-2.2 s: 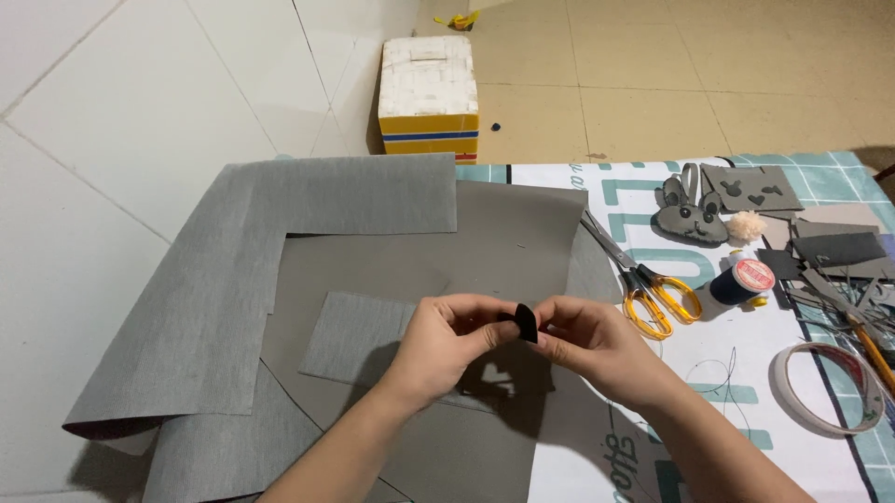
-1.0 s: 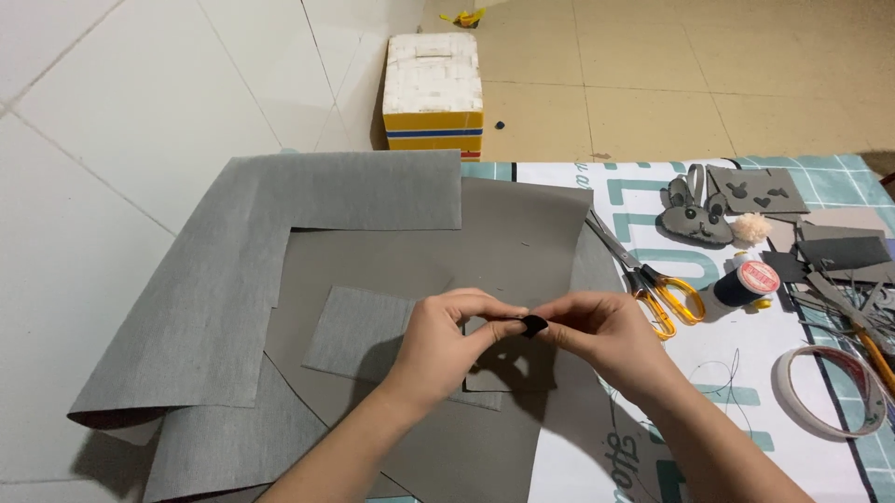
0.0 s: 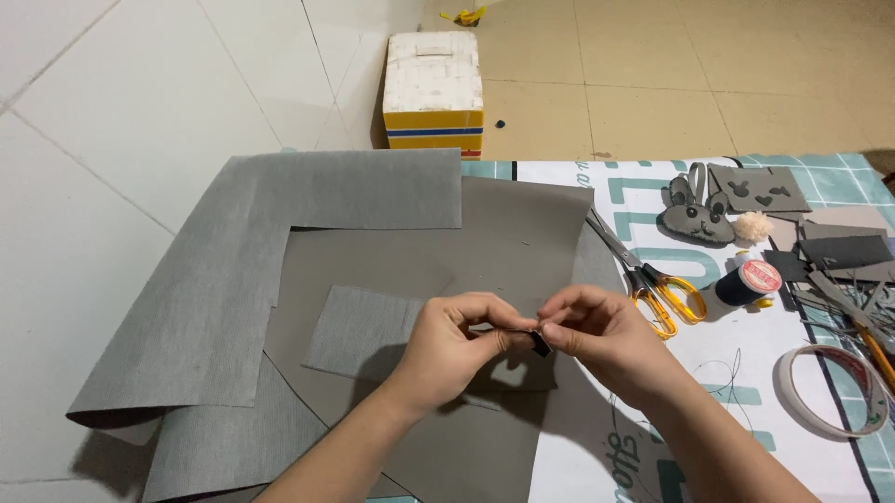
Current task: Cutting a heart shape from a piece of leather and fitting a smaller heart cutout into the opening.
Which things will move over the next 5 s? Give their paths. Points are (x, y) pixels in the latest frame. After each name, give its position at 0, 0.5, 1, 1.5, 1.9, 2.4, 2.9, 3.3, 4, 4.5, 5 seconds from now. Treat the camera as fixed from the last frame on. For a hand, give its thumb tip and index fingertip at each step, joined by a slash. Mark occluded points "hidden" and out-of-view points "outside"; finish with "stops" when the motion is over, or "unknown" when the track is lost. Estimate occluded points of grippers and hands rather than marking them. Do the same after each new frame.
small black leather heart: (538, 341) (539, 347) (537, 347) (538, 352) (532, 323) (533, 337) (536, 340) (536, 331) (531, 330) (532, 335) (525, 322)
left hand: (534, 331)/(533, 323) (519, 334)/(526, 332) (521, 334)/(526, 333) (536, 346)/(525, 339) (519, 329)/(507, 319) (526, 342)/(515, 330) (532, 342)/(521, 327) (535, 329)/(536, 311) (527, 327)/(528, 324) (528, 330)/(527, 335) (520, 319)/(520, 325)
right hand: (538, 333)/(537, 314) (541, 345)/(544, 336) (542, 347)/(537, 337) (533, 344)/(529, 339) (562, 314)/(550, 313) (545, 332)/(534, 330) (534, 332)/(528, 329) (532, 323)/(528, 322) (553, 315)/(539, 305) (535, 328)/(537, 322) (534, 329)/(534, 319)

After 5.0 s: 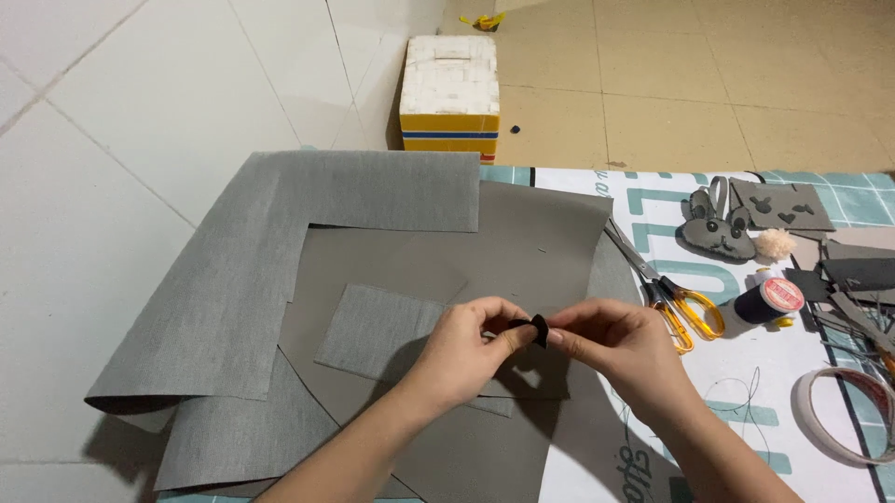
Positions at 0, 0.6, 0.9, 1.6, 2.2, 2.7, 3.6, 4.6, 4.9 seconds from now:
small black leather heart: (540, 330) (545, 327) (547, 327) (549, 312) (551, 322) (556, 316) (549, 321) (562, 313) (563, 321)
left hand: (535, 326)/(535, 332) (543, 334)/(537, 331) (544, 332)/(530, 301) (544, 324)/(549, 323) (548, 331)/(545, 327) (547, 323)/(543, 308) (551, 311)/(547, 313) (564, 351)/(553, 303) (557, 330)/(554, 316)
right hand: (549, 337)/(549, 327) (553, 340)/(548, 326) (560, 340)/(558, 322) (559, 325)/(559, 315) (541, 331)/(540, 317) (554, 325)/(551, 318) (552, 331)/(552, 327) (561, 319)/(552, 317) (563, 329)/(552, 331)

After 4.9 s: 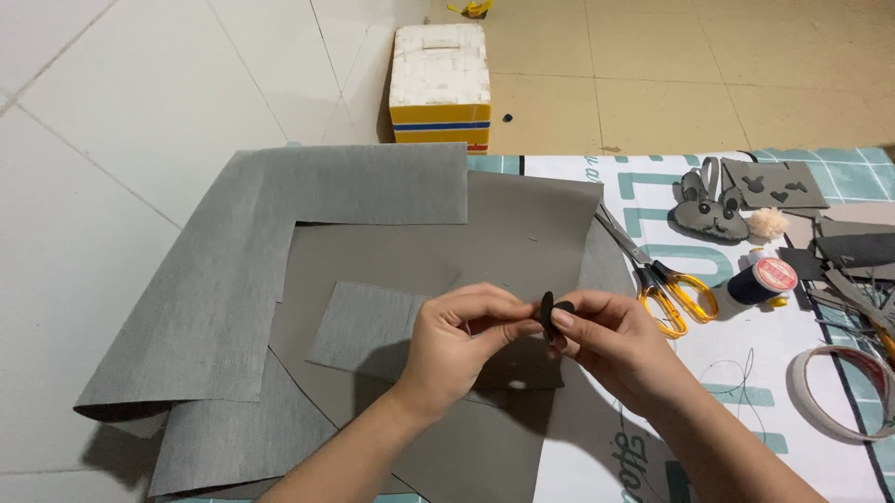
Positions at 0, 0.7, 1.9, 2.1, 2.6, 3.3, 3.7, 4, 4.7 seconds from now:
small black leather heart: (551, 312) (542, 308) (533, 313) (534, 312) (534, 314) (528, 320) (507, 337) stops
left hand: (543, 321)/(540, 307) (528, 309)/(536, 311) (532, 308)/(526, 311) (533, 307)/(526, 313) (536, 304)/(530, 309) (524, 311)/(525, 323) (496, 338)/(497, 336) (496, 338)/(496, 337) (501, 342)/(495, 314)
right hand: (552, 319)/(541, 322) (540, 316)/(543, 314) (534, 320)/(532, 308) (538, 323)/(539, 296) (538, 319)/(537, 302) (531, 329)/(533, 320) (518, 344)/(522, 331) stops

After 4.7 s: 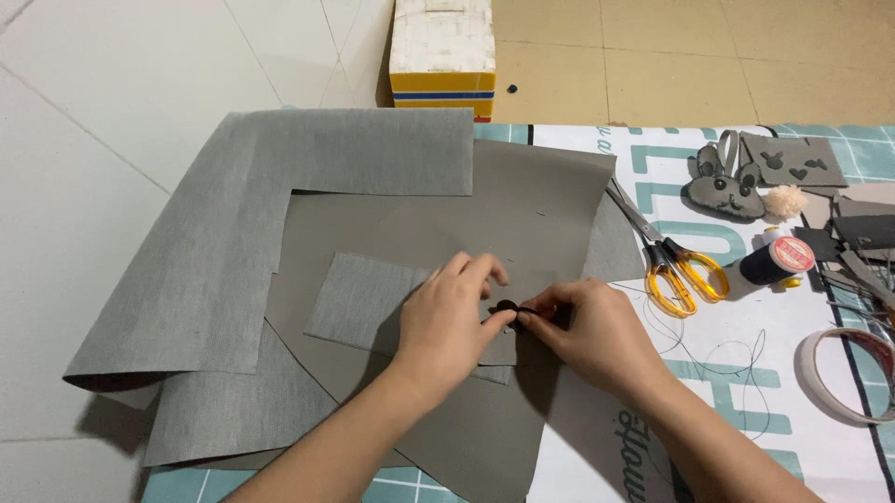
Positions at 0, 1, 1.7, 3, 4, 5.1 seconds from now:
small black leather heart: (510, 312) (513, 311) (521, 312) (503, 251) (535, 317) (521, 328)
needle with black thread: (724, 358) (724, 358) (724, 358) (724, 358) (715, 375) (652, 313)
left hand: (505, 319)/(500, 290) (499, 319)/(500, 310) (505, 321)/(507, 313) (500, 253)/(495, 281) (533, 320)/(540, 301) (521, 346)/(498, 283)
right hand: (525, 319)/(527, 312) (528, 328)/(527, 311) (528, 330)/(530, 310) (520, 309)/(518, 307) (668, 283)/(663, 273) (690, 224)/(677, 211)

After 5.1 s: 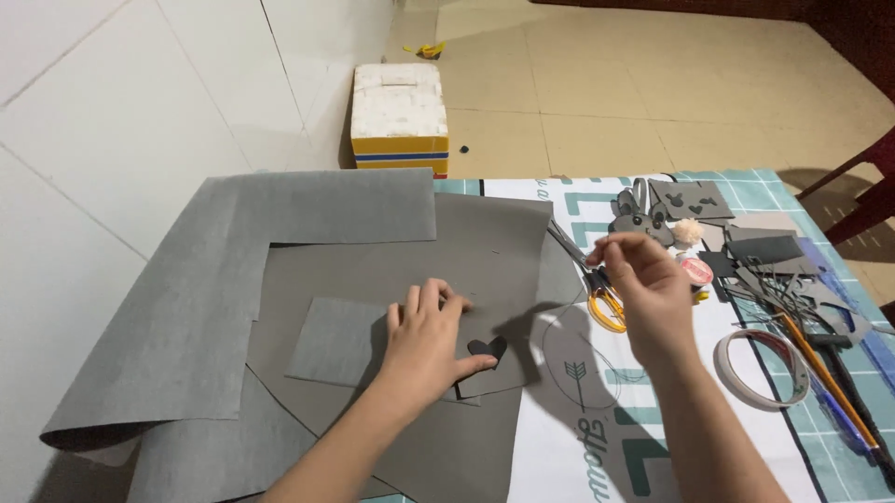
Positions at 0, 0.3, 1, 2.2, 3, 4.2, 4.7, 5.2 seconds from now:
small black leather heart: (487, 351) (485, 349) (488, 318) (487, 338) stops
grey leather square: (489, 349) (495, 349) (499, 324) (494, 339) stops
needle with black thread: (580, 314) (604, 298) (540, 329) (541, 326) (536, 344) (530, 255) (531, 245) (541, 337)
left hand: (488, 367)/(464, 314) (488, 367)/(480, 310) (495, 324)/(485, 298) (476, 320)/(447, 264) (534, 352)/(536, 349) (403, 250)/(407, 255) (331, 243)/(332, 242) (511, 320)/(499, 334)
right hand: (610, 251)/(600, 241) (645, 247)/(631, 238) (537, 307)/(566, 308) (566, 277)/(546, 314) (538, 311)/(489, 305) (708, 240)/(699, 237) (713, 231)/(705, 228) (554, 298)/(542, 301)

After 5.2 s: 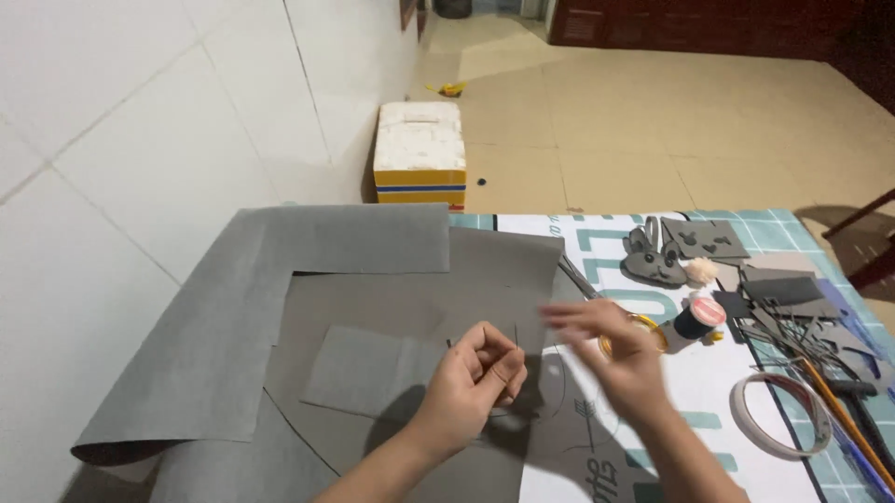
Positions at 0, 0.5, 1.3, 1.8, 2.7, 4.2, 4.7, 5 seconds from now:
small black leather heart: (496, 370) (496, 370) (506, 358) (510, 345) (518, 352) hidden (516, 341) (512, 339)
grey leather square: (512, 380) (512, 380) (510, 363) (515, 352) (521, 353) (548, 372) (525, 330) (512, 332)
needle with black thread: (545, 370) (603, 352) (617, 369) (563, 384) (576, 405) (552, 399) (583, 319) (545, 343)
left hand: (520, 353)/(508, 366) (510, 346)/(531, 351) (500, 359)/(493, 351) (508, 342)/(504, 337) (513, 349)/(511, 348) (513, 399)/(536, 407) (514, 350)/(516, 337) (509, 351)/(508, 349)
right hand: (562, 332)/(550, 335) (676, 293)/(662, 291) (660, 287)/(652, 287) (560, 327)/(560, 319) (538, 344)/(574, 366) (579, 376)/(565, 379) (596, 333)/(588, 326) (563, 353)/(561, 353)

